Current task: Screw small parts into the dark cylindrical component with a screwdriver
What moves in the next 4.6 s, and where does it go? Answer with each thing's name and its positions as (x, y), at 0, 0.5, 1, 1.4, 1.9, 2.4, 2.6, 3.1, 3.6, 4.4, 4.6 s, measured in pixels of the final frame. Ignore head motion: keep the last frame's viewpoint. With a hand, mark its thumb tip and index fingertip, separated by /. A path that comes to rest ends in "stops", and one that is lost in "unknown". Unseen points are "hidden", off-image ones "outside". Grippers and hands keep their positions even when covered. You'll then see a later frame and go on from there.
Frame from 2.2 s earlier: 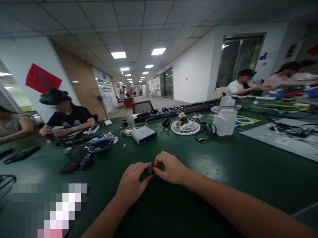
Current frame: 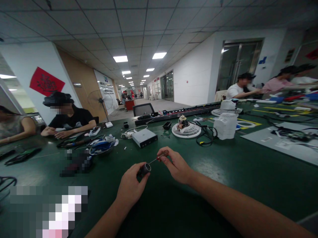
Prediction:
dark cylindrical component: (144, 171) (144, 172) (144, 172) (144, 172) (144, 171) (143, 172) (144, 172) (142, 172) (144, 173) (148, 178) (149, 178)
small red-handled screwdriver: (158, 158) (159, 159) (159, 158) (159, 160) (159, 159) (159, 159) (158, 159) (175, 161) (168, 162) stops
small round metal insert: (148, 168) (149, 168) (149, 168) (148, 169) (148, 169) (149, 168) (159, 175) (159, 175) (157, 174) (153, 173) (154, 172)
left hand: (147, 174)/(147, 165) (147, 174)/(148, 165) (147, 174)/(148, 166) (146, 174)/(147, 165) (146, 173)/(147, 165) (147, 174)/(147, 166) (147, 174)/(148, 166) (144, 173)/(144, 166) (147, 175)/(148, 167) (151, 180)/(154, 171) (152, 181)/(154, 172)
right hand: (162, 157)/(158, 156) (161, 158)/(158, 158) (161, 156)/(158, 157) (162, 155)/(159, 156) (161, 155)/(159, 156) (160, 157)/(158, 157) (160, 158)/(157, 158) (171, 167)/(173, 164) (164, 165)/(162, 165) (156, 175)/(153, 175) (156, 172)/(156, 173)

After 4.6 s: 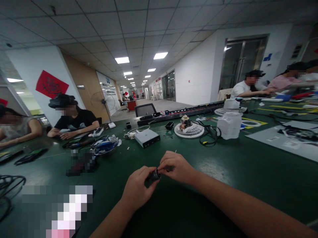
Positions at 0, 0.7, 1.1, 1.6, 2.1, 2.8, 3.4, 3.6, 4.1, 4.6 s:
dark cylindrical component: (152, 177) (154, 180) (152, 177) (151, 179) (148, 173) (149, 174) (148, 173) stops
small red-handled screwdriver: (171, 161) (172, 161) (171, 162) (171, 163) (170, 150) (164, 159) (163, 158) (162, 158) (171, 152) (185, 165)
small round metal insert: (158, 172) (159, 177) (157, 174) (157, 175) (153, 170) (154, 170) (153, 169) (154, 170) (177, 182) hidden
left hand: (156, 181)/(157, 172) (157, 185)/(159, 174) (156, 181)/(157, 171) (155, 182)/(157, 173) (151, 175)/(151, 167) (152, 177)/(153, 168) (151, 175)/(151, 166) stops
right hand: (159, 172)/(159, 173) (158, 175)/(161, 173) (159, 175)/(159, 169) (160, 176)/(161, 173) (166, 150)/(162, 150) (164, 152)/(163, 157) (164, 152)/(162, 155) (163, 153)/(161, 156) (170, 154)/(167, 154) (176, 189)/(178, 180)

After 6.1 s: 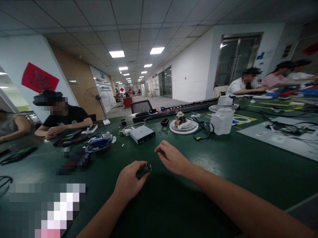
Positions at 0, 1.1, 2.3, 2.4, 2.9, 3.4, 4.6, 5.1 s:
dark cylindrical component: (144, 171) (141, 168) (144, 171) (145, 172) (148, 175) (145, 174) (143, 173) (139, 167)
small red-handled screwdriver: (161, 151) (155, 155) (161, 160) (160, 162) (161, 162) (161, 164) (159, 162) (164, 150)
small round metal insert: (149, 167) (147, 164) (151, 165) (150, 166) (151, 174) (150, 170) (148, 170) (144, 163)
left hand: (147, 173)/(148, 165) (145, 171)/(146, 163) (147, 174)/(149, 166) (148, 174)/(150, 165) (146, 178)/(152, 170) (149, 177)/(150, 168) (146, 175)/(150, 167) (143, 169)/(143, 162)
right hand: (160, 154)/(155, 154) (157, 152)/(155, 153) (154, 165)/(151, 163) (153, 169)/(150, 166) (153, 176)/(153, 169) (153, 171)/(152, 170) (152, 170)/(150, 163) (158, 147)/(158, 152)

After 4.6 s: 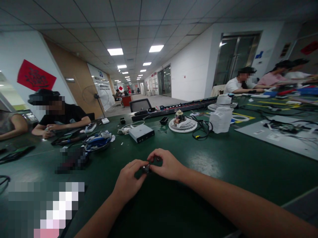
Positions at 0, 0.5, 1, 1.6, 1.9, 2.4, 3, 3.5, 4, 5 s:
dark cylindrical component: (142, 171) (137, 165) (140, 166) (140, 167) (141, 168) (141, 168) (140, 168) (140, 167) (138, 165) (146, 173)
small red-handled screwdriver: (158, 159) (162, 148) (156, 152) (157, 151) (157, 153) (156, 151) (157, 153) (158, 152) (167, 154) (159, 156)
small round metal insert: (147, 168) (143, 161) (146, 163) (146, 164) (147, 165) (147, 165) (146, 164) (151, 166) (151, 168) (150, 171)
left hand: (144, 173)/(149, 165) (142, 167)/(141, 160) (144, 169)/(145, 161) (145, 170)/(145, 161) (145, 170)/(146, 162) (145, 171)/(146, 162) (145, 170)/(145, 162) (144, 169)/(144, 161) (141, 168)/(141, 160) (147, 175)/(151, 167)
right hand: (151, 167)/(148, 161) (157, 145)/(156, 150) (157, 146)/(155, 150) (159, 144)/(157, 149) (157, 146)/(156, 151) (156, 145)/(156, 150) (156, 146)/(156, 151) (157, 146)/(157, 150) (152, 167)/(150, 163) (151, 171)/(152, 163)

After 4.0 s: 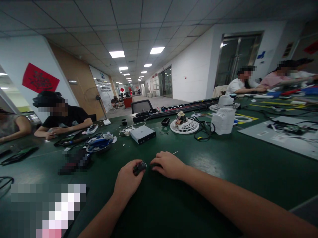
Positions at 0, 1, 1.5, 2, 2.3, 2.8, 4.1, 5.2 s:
dark cylindrical component: (140, 167) (148, 175) (146, 169) (139, 166) (140, 166) (140, 167) (140, 168) (146, 176)
small red-handled screwdriver: (169, 156) (161, 158) (159, 154) (158, 151) (158, 153) (157, 151) (164, 154) hidden
small round metal insert: (153, 170) (151, 174) (150, 166) (144, 162) (145, 162) (145, 163) (153, 168) (151, 172)
left hand: (143, 170)/(143, 162) (149, 177)/(153, 169) (149, 173)/(150, 163) (144, 168)/(143, 160) (144, 168)/(143, 160) (144, 169)/(144, 161) (141, 169)/(143, 163) (150, 179)/(152, 168)
right hand: (154, 169)/(151, 165) (153, 173)/(154, 165) (155, 160)/(152, 157) (158, 148)/(156, 147) (159, 149)/(157, 150) (158, 149)/(157, 149) (165, 155)/(156, 157) (153, 172)/(153, 165)

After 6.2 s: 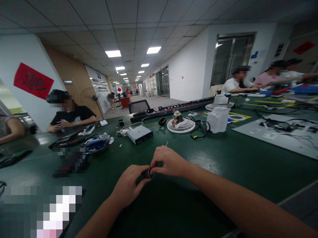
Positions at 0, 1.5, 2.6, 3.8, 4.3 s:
dark cylindrical component: (147, 174) (146, 175) (137, 166) stops
small red-handled screwdriver: (163, 151) hidden (153, 154) (154, 156) (158, 146)
small round metal insert: (150, 173) (150, 173) (141, 162) (142, 164) (152, 169)
left hand: (147, 179)/(151, 168) (147, 180)/(150, 171) (141, 166)/(140, 162) (140, 169)/(140, 161) (139, 169)/(138, 162)
right hand: (151, 173)/(152, 170) (151, 175)/(150, 172) (154, 151)/(154, 151) (156, 156)/(153, 158) (157, 147)/(156, 145)

